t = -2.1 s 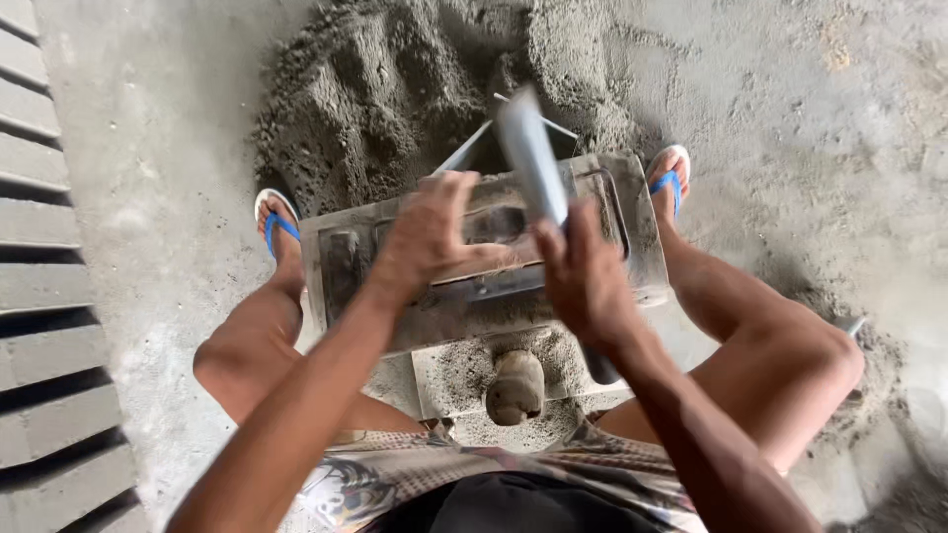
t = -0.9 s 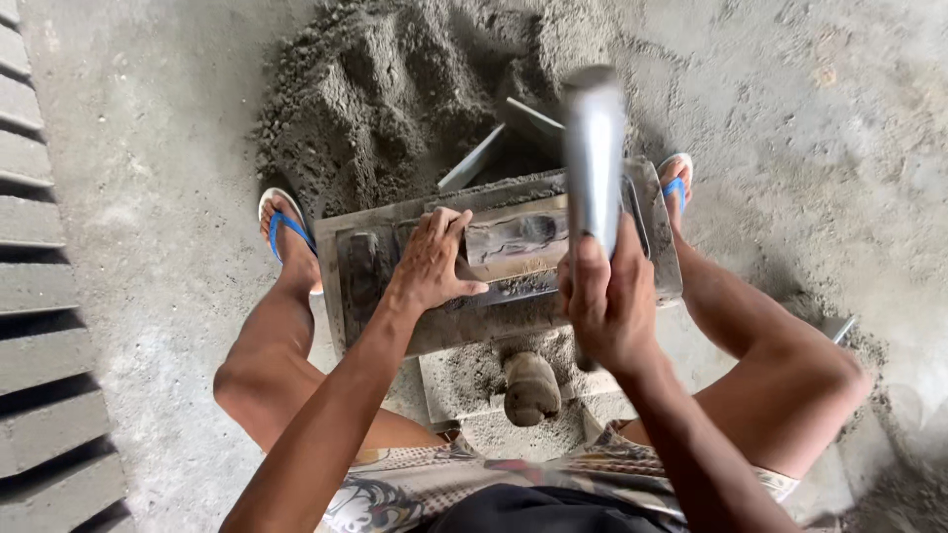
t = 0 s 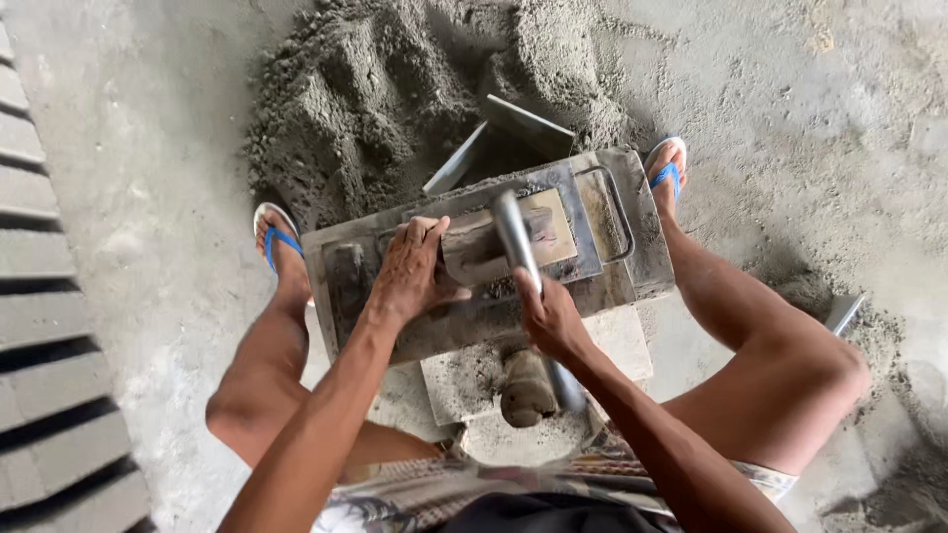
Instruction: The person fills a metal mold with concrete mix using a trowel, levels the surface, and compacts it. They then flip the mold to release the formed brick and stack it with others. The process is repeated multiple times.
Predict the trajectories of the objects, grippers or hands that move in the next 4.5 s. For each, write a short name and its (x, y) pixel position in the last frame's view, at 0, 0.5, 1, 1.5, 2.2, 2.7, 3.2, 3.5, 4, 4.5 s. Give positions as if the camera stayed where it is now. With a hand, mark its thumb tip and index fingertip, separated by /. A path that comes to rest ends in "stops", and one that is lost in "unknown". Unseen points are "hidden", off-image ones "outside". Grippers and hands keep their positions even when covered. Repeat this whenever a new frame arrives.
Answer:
steel pipe: (536, 296) (613, 214) (583, 232) stops
light wooden press block with handle: (501, 237) (503, 247) (441, 207) (299, 237) (286, 452) (302, 440) stops
flat metal scoop trowel: (844, 314) (844, 314) (844, 314) (844, 314) (844, 314) (844, 314) (844, 314) (890, 353) (775, 381) outside
left hand: (469, 310)/(445, 233) (527, 278)/(509, 226) (466, 228)/(439, 183) (324, 256)/(282, 221) (304, 441)/(270, 453) (308, 266)/(309, 255) (843, 346)/(838, 324) (857, 363)/(844, 344) (854, 345)/(832, 326) (877, 316)/(878, 295)
right hand: (526, 280)/(520, 312) (610, 226)/(622, 246) (524, 217)/(515, 193) (427, 254)/(433, 200) (290, 448)/(280, 444) (345, 271)/(367, 275) (898, 352)/(906, 356) (829, 379)/(822, 381) (743, 368)/(731, 382) (888, 389)/(903, 400)

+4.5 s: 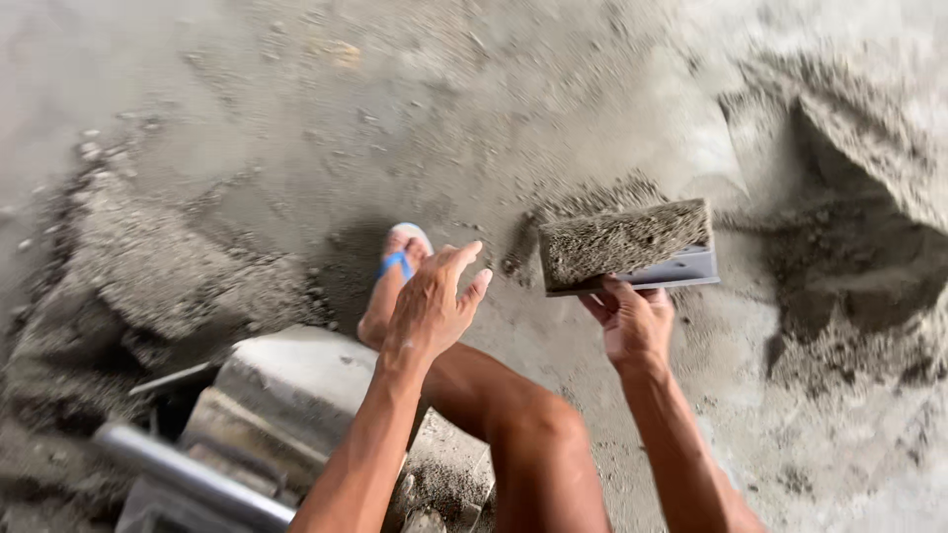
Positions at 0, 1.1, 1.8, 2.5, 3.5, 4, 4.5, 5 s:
flat metal scoop trowel: (628, 249) (115, 499) (202, 530) (165, 477) outside (288, 393) (651, 233) (640, 248)
left hand: (485, 279)/(478, 250) outside outside outside outside outside (530, 287)/(526, 243) (309, 414)/(304, 380)
right hand: (604, 282)/(624, 277) (133, 528)/(114, 528) outside/(137, 492) outside/(125, 498) outside (243, 448)/(261, 376) (664, 222)/(655, 195) (373, 353)/(373, 354)

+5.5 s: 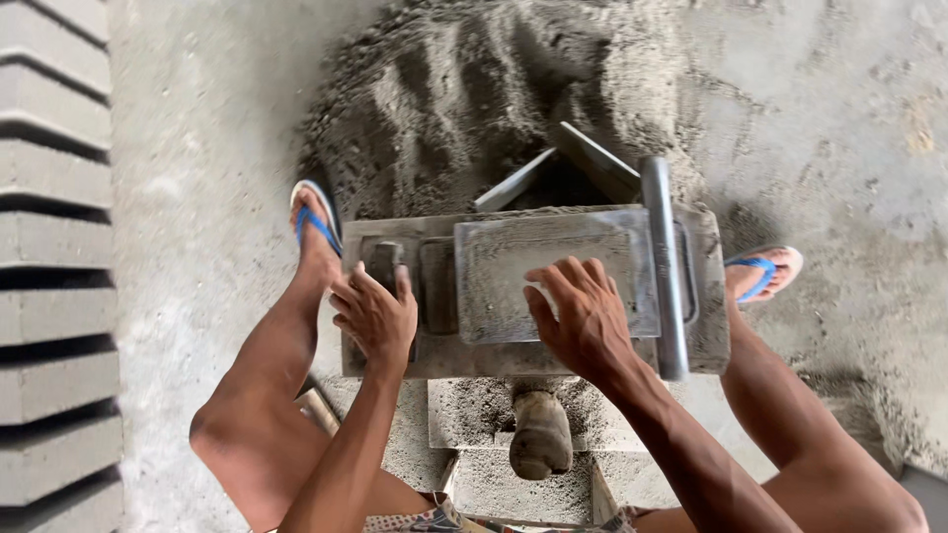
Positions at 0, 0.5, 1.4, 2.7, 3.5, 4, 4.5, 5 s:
steel pipe: (664, 266) (664, 266) (653, 265) (581, 343) (589, 313) (585, 349) (576, 353) (721, 303)
dark press plate with handle: (387, 289) (397, 289) (557, 278) (525, 287) (529, 283) (536, 280) (540, 278) (548, 289)
left hand: (404, 279)/(373, 271) (414, 287)/(376, 277) (583, 308)/(566, 260) (525, 332)/(505, 252) (527, 339)/(504, 255) (528, 336)/(507, 256) (527, 335)/(506, 254) (429, 241)/(415, 242)
right hand: (536, 298)/(533, 289) (712, 304)/(713, 305) (678, 307)/(676, 306) (556, 285)/(554, 317) (558, 286)/(557, 319) (561, 300)/(559, 335) (566, 311)/(560, 342) (694, 281)/(717, 300)

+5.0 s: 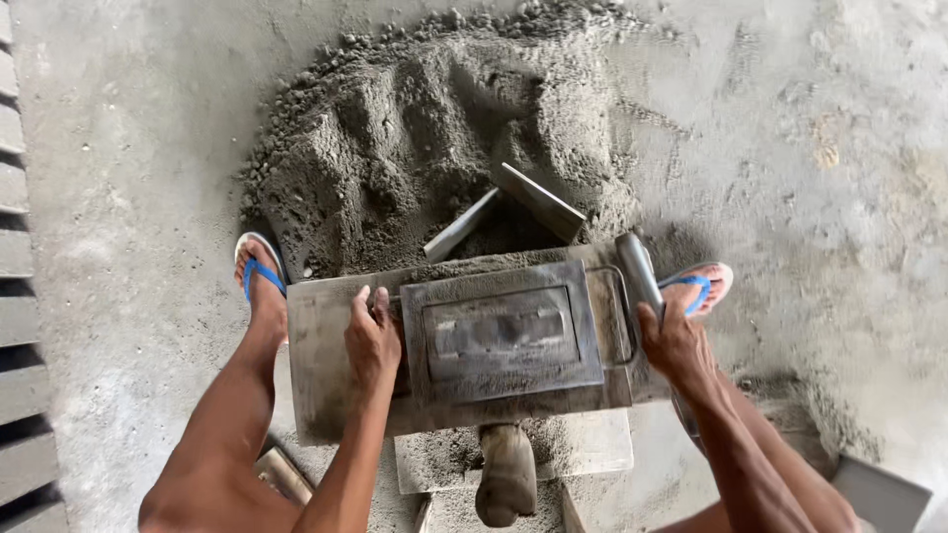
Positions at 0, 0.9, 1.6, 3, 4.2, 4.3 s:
steel pipe: (662, 333) (632, 307) stops
metal brick mold with handles: (501, 332) (514, 344) (524, 522) (505, 439) stops
dark press plate with handle: (501, 332) (514, 341) outside outside (331, 372) (321, 415)
left hand: (377, 297)/(365, 294) (389, 368)/(403, 375) (403, 460)/(411, 464) outside/(539, 527) (361, 372)/(308, 363) (378, 416)/(367, 409)
right hand: (636, 314)/(658, 329) (574, 243)/(562, 246) (655, 467)/(643, 479) outside (371, 377)/(361, 343) (509, 406)/(505, 396)

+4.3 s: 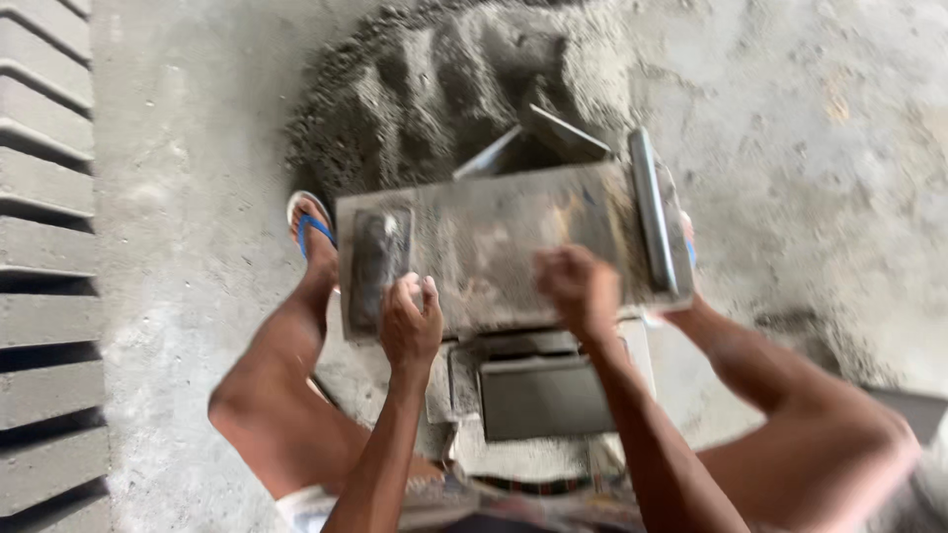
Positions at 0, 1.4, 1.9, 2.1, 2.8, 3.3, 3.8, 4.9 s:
gray concrete brick: (545, 398) hidden hidden hidden outside outside outside outside
left hand: (426, 284)/(414, 283) outside unknown

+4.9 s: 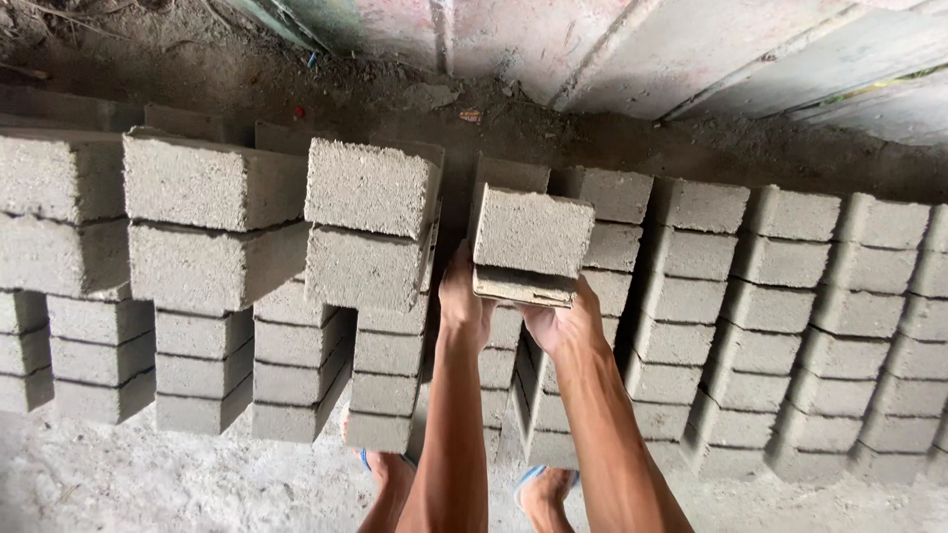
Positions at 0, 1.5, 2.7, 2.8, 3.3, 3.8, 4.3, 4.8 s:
dark rectangular base plate: (523, 298) outside outside outside outside outside outside outside
left hand: (463, 246)/(476, 251) outside outside outside outside outside outside outside

